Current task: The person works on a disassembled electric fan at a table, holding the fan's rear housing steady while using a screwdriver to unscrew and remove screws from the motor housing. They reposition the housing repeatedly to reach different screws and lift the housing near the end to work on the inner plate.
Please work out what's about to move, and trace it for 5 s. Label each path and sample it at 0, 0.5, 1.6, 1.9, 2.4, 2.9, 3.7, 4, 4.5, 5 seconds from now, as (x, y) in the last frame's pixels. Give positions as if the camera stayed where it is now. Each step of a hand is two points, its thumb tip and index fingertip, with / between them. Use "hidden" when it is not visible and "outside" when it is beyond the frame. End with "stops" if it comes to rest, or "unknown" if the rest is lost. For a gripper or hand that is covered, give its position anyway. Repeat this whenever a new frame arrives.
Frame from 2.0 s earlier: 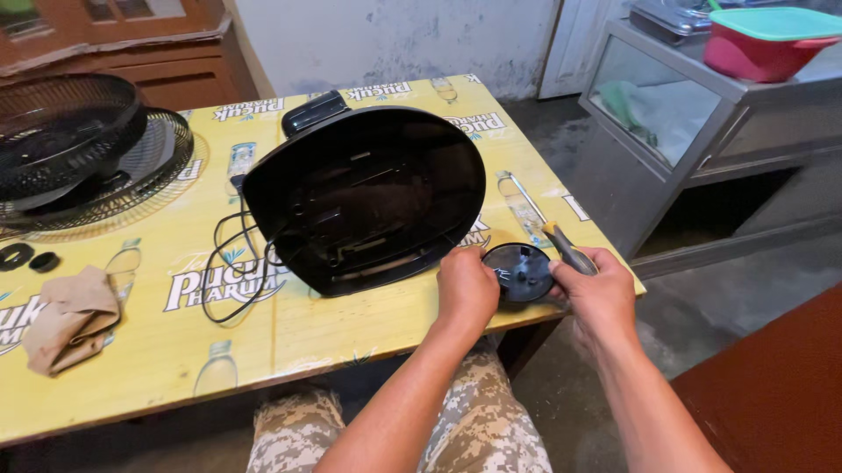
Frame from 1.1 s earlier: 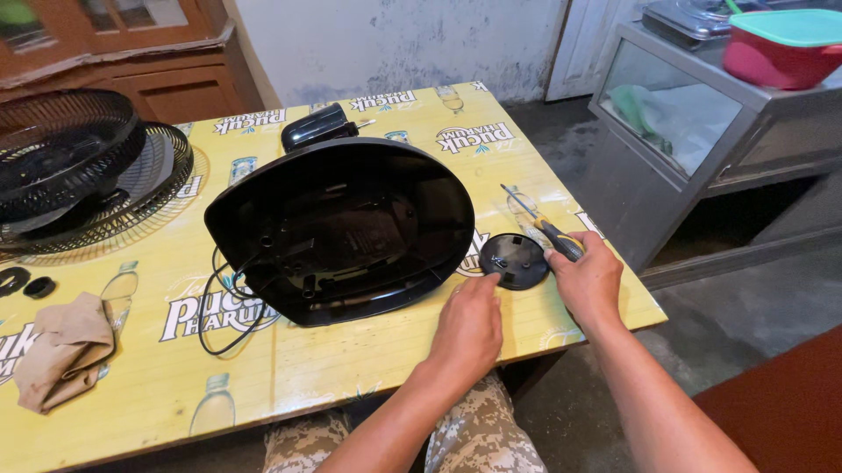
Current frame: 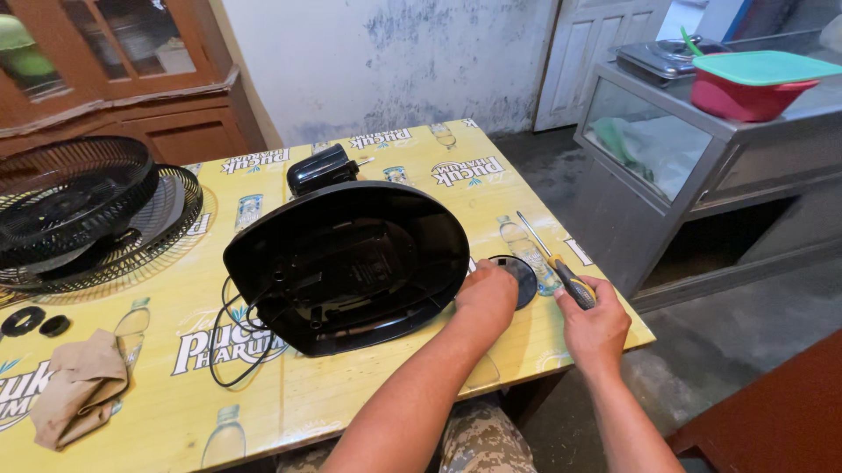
yellow and black screwdriver: (555, 264) (554, 264) (450, 335) (453, 335) (461, 334) (450, 355) (429, 337) (427, 330) (405, 322) (401, 319)
small metal screw: hidden hidden (365, 282) (365, 284) (370, 289) (395, 281) (394, 257) (395, 256) (385, 255) (378, 255)
left hand: (496, 296)/(492, 285) (512, 295)/(514, 277) (358, 280)/(352, 268) (358, 283)/(353, 271) (363, 285)/(358, 275) (384, 277)/(374, 270) (408, 286)/(398, 256) (408, 287)/(398, 255) (403, 279)/(395, 249) (394, 282)/(389, 248)
right hand: (559, 290)/(579, 282) (558, 290)/(580, 277) (478, 375)/(487, 343) (482, 373)/(491, 345) (501, 359)/(494, 340) (470, 399)/(472, 360) (429, 374)/(444, 340) (432, 369)/(443, 335) (410, 389)/(431, 344) (401, 384)/(421, 337)

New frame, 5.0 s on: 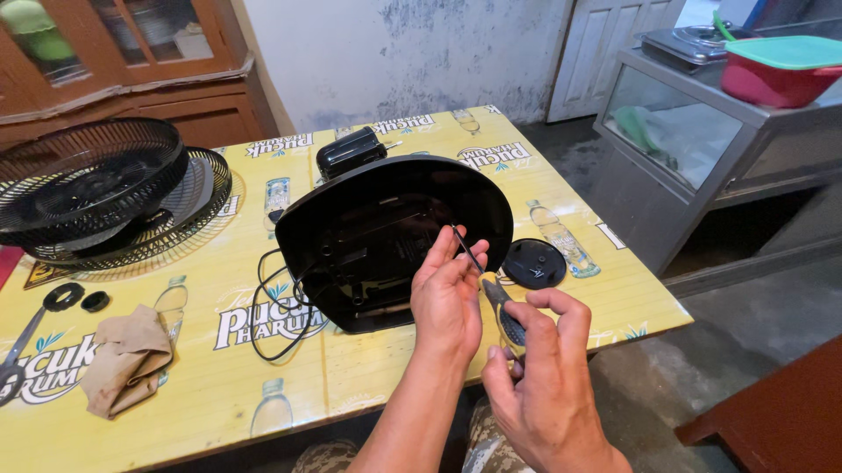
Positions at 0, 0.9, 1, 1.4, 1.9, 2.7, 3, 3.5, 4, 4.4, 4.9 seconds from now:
yellow and black screwdriver: (491, 285) (489, 277) (491, 278) (494, 279) (500, 274) (501, 278) (505, 278) (503, 275) (506, 278) (506, 281) (501, 290)
black fan body with oval base: (392, 239) (392, 239) (392, 239) (392, 239) (404, 241) (403, 240) (403, 241) (406, 244) stops
left hand: (462, 257)/(451, 225) (472, 267)/(450, 229) (472, 279)/(450, 228) (435, 251)/(440, 217) (445, 222)/(432, 148) (444, 222)/(431, 156) (445, 218)/(453, 155) (442, 205)/(465, 159) (436, 205)/(471, 160) (434, 197)/(459, 163) (437, 195)/(458, 165)
right hand: (492, 348)/(514, 302) (490, 325)/(515, 289) (496, 331)/(522, 293) (502, 333)/(529, 288) (509, 326)/(531, 281) (509, 330)/(534, 282) (516, 325)/(533, 286) (510, 322)/(535, 282) (506, 323)/(533, 289) (507, 320)/(538, 287) (515, 341)/(525, 312)

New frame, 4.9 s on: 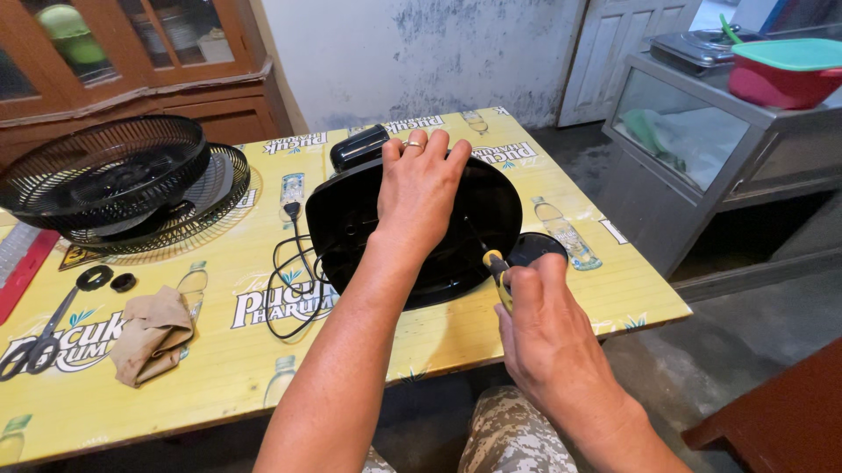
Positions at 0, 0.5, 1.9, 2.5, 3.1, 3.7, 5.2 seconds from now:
yellow and black screwdriver: (493, 259) (501, 249) (496, 244) (487, 241) (485, 241) (490, 234) (466, 252)
left hand: (439, 180)/(459, 152) (445, 175)/(458, 150) (465, 192)/(462, 156) (471, 196)/(461, 172) (510, 207)/(485, 177) (508, 190)/(483, 178) (502, 186)/(483, 171)
right hand: (505, 306)/(514, 277) (523, 297)/(522, 246) (503, 286)/(515, 254) (502, 292)/(498, 254) (485, 286)/(496, 251) (502, 277)/(516, 241) (470, 302)/(481, 274)

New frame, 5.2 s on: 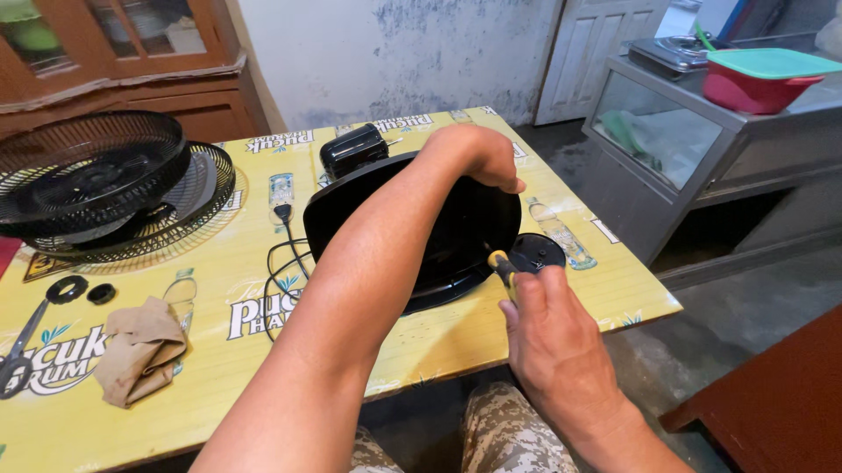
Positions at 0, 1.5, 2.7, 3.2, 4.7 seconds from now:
right hand: (504, 310)/(516, 281) (500, 296)/(511, 269) (499, 289)/(512, 273) (514, 297)/(521, 259) (500, 304)/(506, 278)

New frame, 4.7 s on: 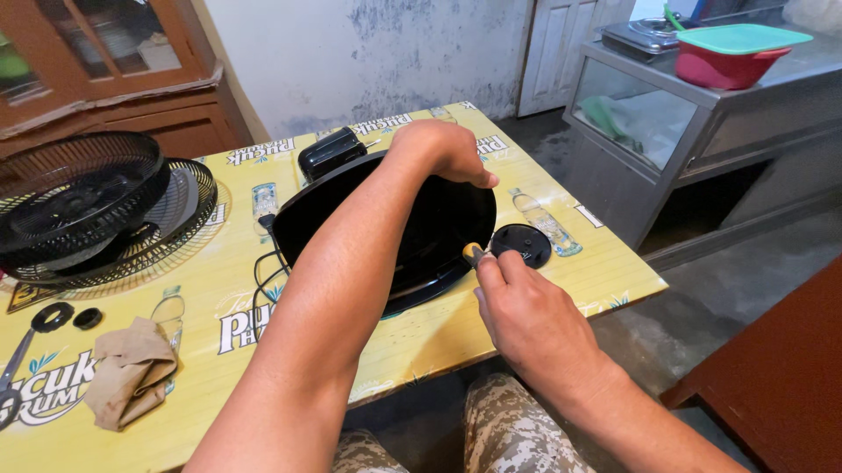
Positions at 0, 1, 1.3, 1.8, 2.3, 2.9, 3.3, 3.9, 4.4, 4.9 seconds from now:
yellow and black screwdriver: (472, 251) (476, 249) (473, 253) (478, 254) (470, 254) (475, 249) (476, 247) (476, 246) (476, 248) (504, 244)
right hand: (480, 296)/(484, 269) (497, 297)/(494, 268) (474, 296)/(490, 279) (489, 295)/(501, 266) (475, 303)/(482, 261) (477, 290)/(491, 257) (479, 284)/(496, 256) (479, 278)/(503, 263) (480, 276)/(507, 269) (516, 271)/(535, 258)

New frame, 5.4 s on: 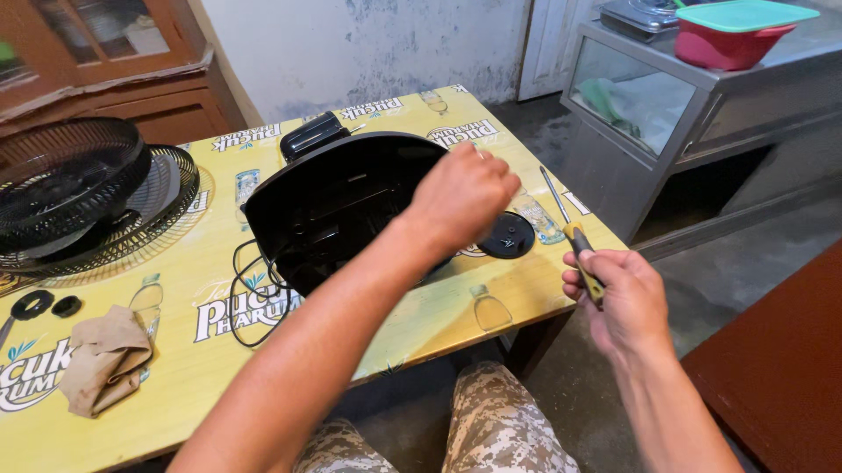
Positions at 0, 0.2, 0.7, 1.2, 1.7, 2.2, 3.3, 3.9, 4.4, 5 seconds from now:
yellow and black screwdriver: (575, 234) (559, 235) (569, 244) (562, 254) (554, 253) (559, 258) (564, 269) (565, 268) (552, 263) (468, 316)
left hand: (492, 200)/(495, 197) (515, 254)/(521, 244) (509, 246)/(509, 242) (510, 243)/(512, 238) (506, 246)/(506, 240) (502, 250)/(502, 239) (506, 242)/(508, 238) (505, 246)/(508, 231) (514, 246)/(518, 239) (378, 270)/(388, 268)
right hand: (587, 252)/(591, 251) (570, 257)/(576, 256) (578, 261)/(585, 260) (573, 270)/(577, 270) (566, 268)/(570, 268) (569, 275)/(575, 274) (575, 285)/(579, 286) (577, 286)/(579, 285) (565, 282)/(569, 279) (493, 338)/(484, 316)

